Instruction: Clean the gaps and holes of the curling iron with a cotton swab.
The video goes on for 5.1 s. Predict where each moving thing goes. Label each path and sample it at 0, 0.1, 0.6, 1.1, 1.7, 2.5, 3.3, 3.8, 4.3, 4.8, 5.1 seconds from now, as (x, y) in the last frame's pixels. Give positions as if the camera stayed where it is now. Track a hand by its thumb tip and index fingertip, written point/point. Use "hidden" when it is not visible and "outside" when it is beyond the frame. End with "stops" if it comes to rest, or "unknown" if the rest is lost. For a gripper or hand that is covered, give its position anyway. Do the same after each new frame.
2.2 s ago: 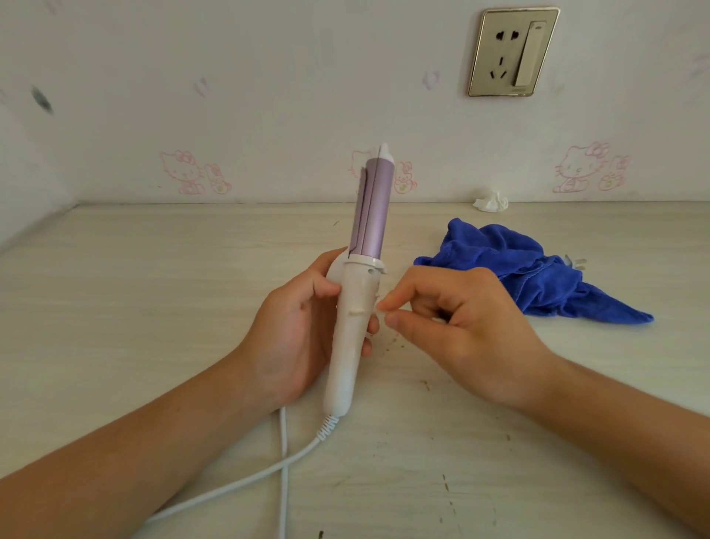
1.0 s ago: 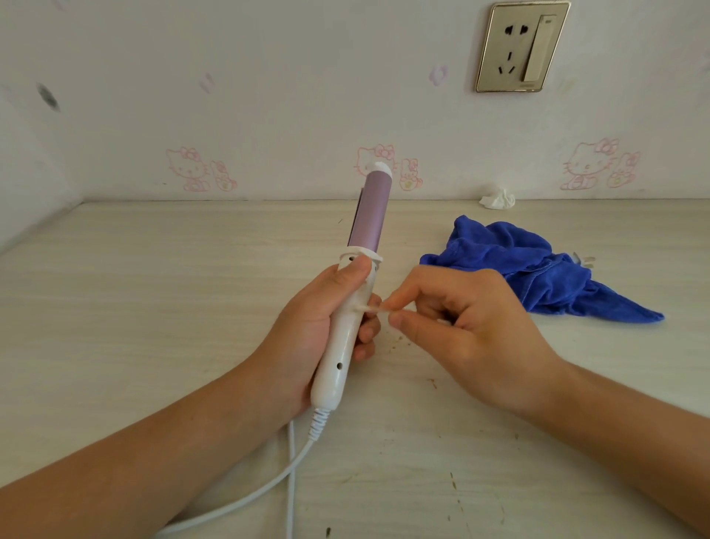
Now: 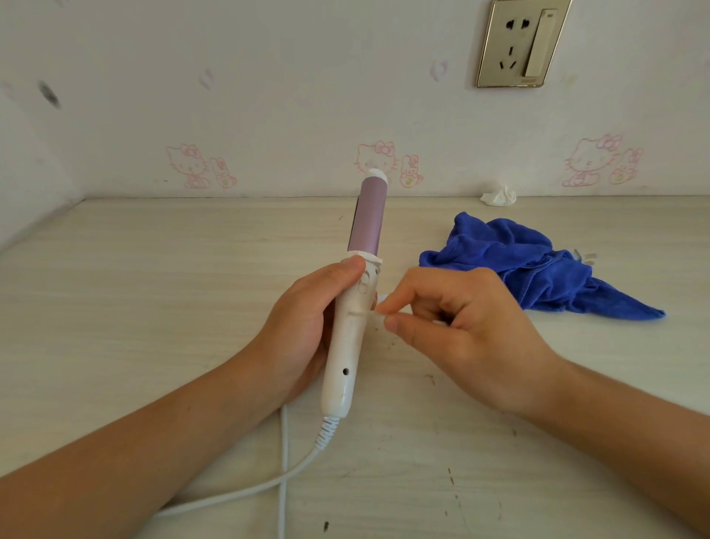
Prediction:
white and purple curling iron: (357, 293) (354, 292) (358, 295) (354, 294) (344, 287) (334, 284) (336, 285) (348, 299) (347, 302) (355, 306) (358, 311)
cotton swab: (373, 313) (359, 338) (356, 332) (357, 334) (343, 389) (347, 387) (354, 362) (348, 351) (354, 341) (366, 316) (369, 311)
left hand: (357, 259)/(383, 281) (355, 261)/(381, 282) (361, 265)/(375, 281) (356, 262)/(376, 283) (346, 255)/(366, 275) (330, 254)/(357, 270) (332, 254)/(365, 273) (364, 257)/(368, 297) (355, 263)/(392, 275) (368, 269)/(392, 287) (377, 273)/(395, 293)
right hand: (387, 322)/(386, 328) (381, 333)/(378, 341) (380, 327)/(378, 333) (381, 332)/(378, 337) (368, 377)/(362, 387) (368, 379)/(361, 388) (372, 360)/(368, 367) (372, 347)/(366, 353) (377, 336)/(372, 343) (382, 318)/(381, 326) (385, 316)/(386, 325)

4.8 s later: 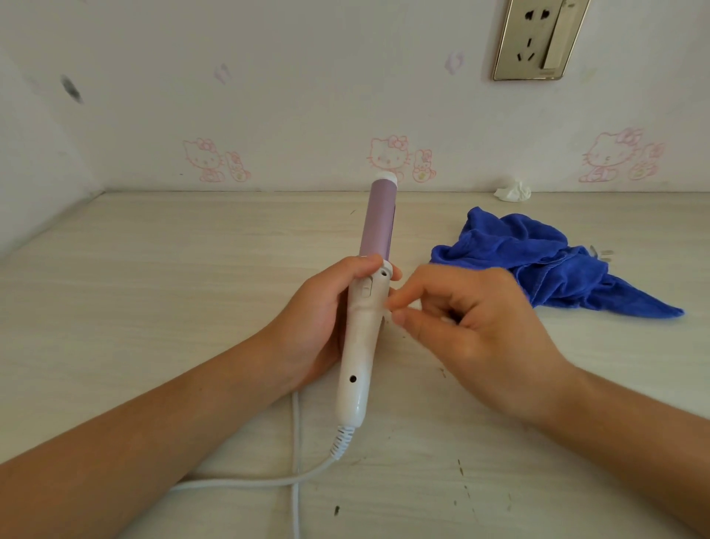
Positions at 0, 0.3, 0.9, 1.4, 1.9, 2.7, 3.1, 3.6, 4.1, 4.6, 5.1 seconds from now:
white and purple curling iron: (367, 298) (370, 303) (367, 300) (370, 305) (379, 311) (372, 308) (371, 307) (366, 307) (364, 302) (363, 302) (372, 306)
cotton swab: (378, 308) (381, 303) (382, 304) (377, 316) (389, 295) (394, 289) (389, 301) (371, 327) (362, 364) (360, 371) (374, 321)
left hand: (381, 261)/(404, 280) (390, 265)/(408, 286) (379, 252)/(404, 284) (375, 261)/(416, 276) (379, 267)/(416, 292) (370, 266)/(408, 287) (365, 266)/(409, 285) (361, 267)/(403, 278) (358, 268)/(395, 274) (356, 267)/(396, 275) (364, 272)/(408, 279)
right hand: (395, 310)/(393, 317) (398, 308)/(399, 317) (396, 312)/(396, 319) (395, 321)/(392, 326) (404, 301)/(403, 307) (410, 296)/(409, 303) (404, 303)/(402, 311) (391, 328)/(385, 337) (385, 358)/(376, 365) (381, 367)/(372, 372) (393, 324)/(389, 330)

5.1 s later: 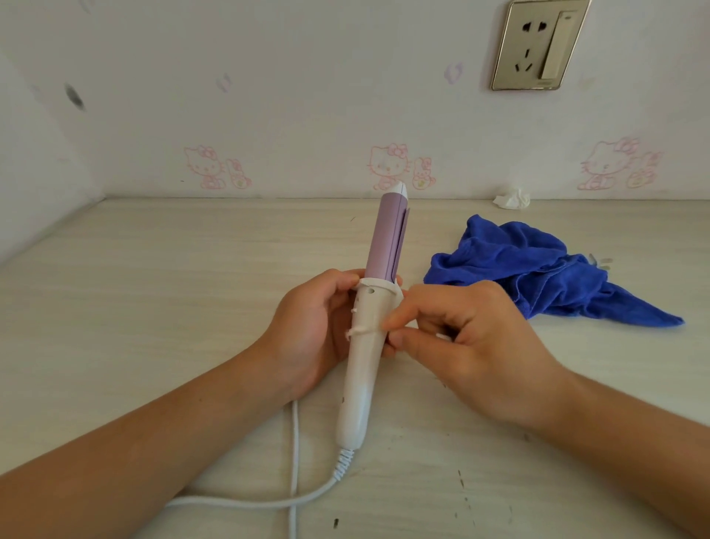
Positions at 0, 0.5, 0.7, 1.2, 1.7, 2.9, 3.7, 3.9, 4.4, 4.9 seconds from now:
white and purple curling iron: (372, 315) (369, 318) (370, 319) (367, 319) (366, 319) (357, 315) (362, 317) (363, 314) (359, 305) (363, 304)
cotton swab: (374, 330) (394, 302) (399, 292) (395, 301) (384, 313) (383, 324) (389, 314) (380, 328) (372, 350) (383, 325)
left hand: (364, 280)/(408, 287) (379, 271)/(406, 291) (371, 263)/(411, 288) (366, 264)/(410, 285) (364, 273)/(408, 287) (356, 275)/(403, 284) (358, 275)/(402, 286) (358, 270)/(402, 283) (350, 263)/(394, 271) (350, 266)/(394, 271)
right hand: (393, 333)/(389, 339) (407, 306)/(405, 315) (414, 298)/(412, 304) (408, 306)/(406, 313) (402, 314)/(400, 323) (407, 314)/(403, 325) (402, 324)/(395, 332) (398, 329)/(390, 334) (389, 351)/(382, 354) (396, 330)/(388, 334)

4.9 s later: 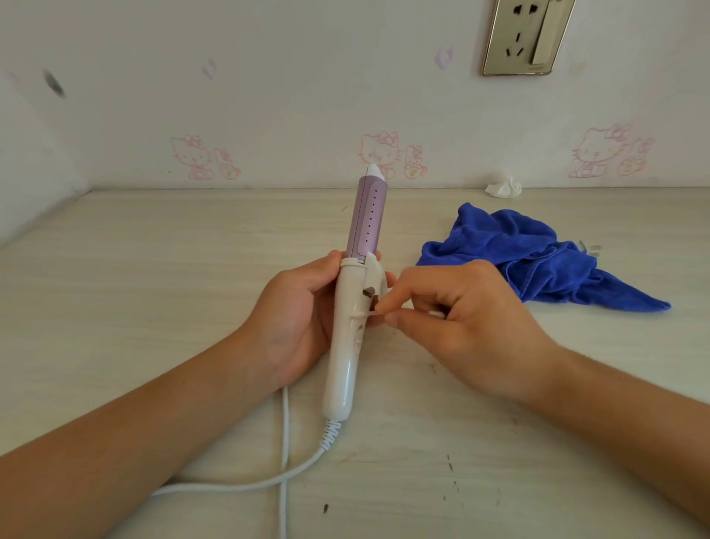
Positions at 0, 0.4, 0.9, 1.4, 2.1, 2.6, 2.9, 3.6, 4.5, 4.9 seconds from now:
cotton swab: (373, 313) (375, 305) (375, 303) (367, 314) (365, 311) (353, 325) (356, 326) (370, 310) (385, 284) (397, 269)
left hand: (340, 255)/(384, 259) (344, 258)/(387, 266) (338, 259)/(379, 263) (332, 256)/(373, 259) (348, 237)/(386, 267) (354, 250)/(379, 274) (352, 244)/(388, 259) (349, 249)/(396, 262) (353, 264)/(401, 276) (354, 261)/(400, 274)
right hand: (386, 318)/(377, 322) (390, 305)/(387, 314) (388, 313)/(384, 317) (386, 314)/(385, 319) (382, 313)/(381, 318) (377, 323)/(374, 327) (377, 323)/(376, 330) (382, 310)/(382, 319) (394, 292)/(397, 299) (411, 272)/(411, 279)

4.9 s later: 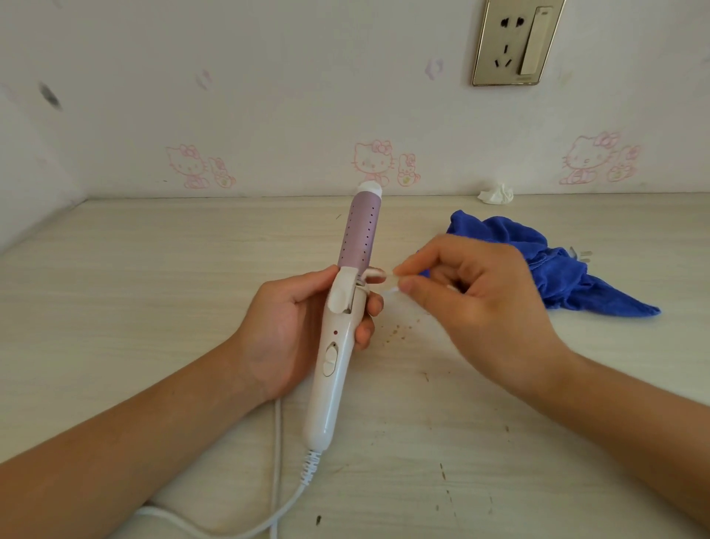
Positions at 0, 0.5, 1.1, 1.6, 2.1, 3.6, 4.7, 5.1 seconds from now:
white and purple curling iron: (343, 312) (354, 316) (362, 325) (355, 332) (354, 331) (354, 322) stops
cotton swab: (388, 278) (385, 277) (401, 257) (398, 261) (412, 246) (426, 230) (403, 252) (432, 223)
left hand: (346, 270)/(392, 282) (356, 271)/(394, 287) (366, 278)/(401, 300) (367, 278)/(404, 308) (366, 280)/(404, 308) (379, 286)/(396, 291) (390, 320)/(401, 266) (388, 318)/(400, 266)
right hand: (402, 280)/(402, 287) (396, 289)/(395, 295) (417, 262)/(410, 265) (414, 266)/(403, 270) (430, 253)/(421, 259) (443, 240)/(435, 244) (423, 256)/(414, 261) (448, 231)/(439, 235)

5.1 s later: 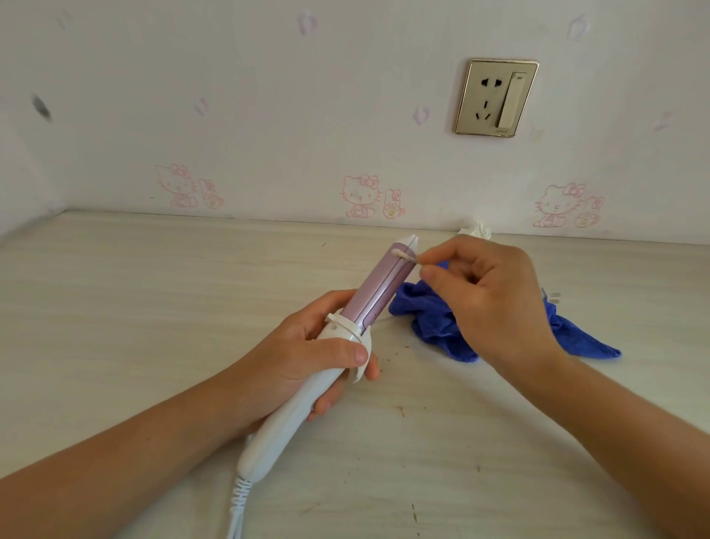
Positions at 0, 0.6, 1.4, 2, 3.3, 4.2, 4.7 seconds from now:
cotton swab: (413, 260) (400, 269) (421, 251) (380, 291) (378, 295) (418, 262) (417, 257)
left hand: (366, 352)/(381, 300) (345, 301)/(389, 288) (358, 313)/(383, 304) (352, 303)/(381, 308) (364, 334)/(380, 312) (352, 312)/(378, 315) (357, 320)/(381, 319)
right hand: (428, 269)/(419, 273) (419, 274)/(409, 277) (434, 262)/(426, 265) (394, 299)/(384, 303) (396, 298)/(388, 302) (434, 264)/(430, 272) (428, 264)/(426, 280)

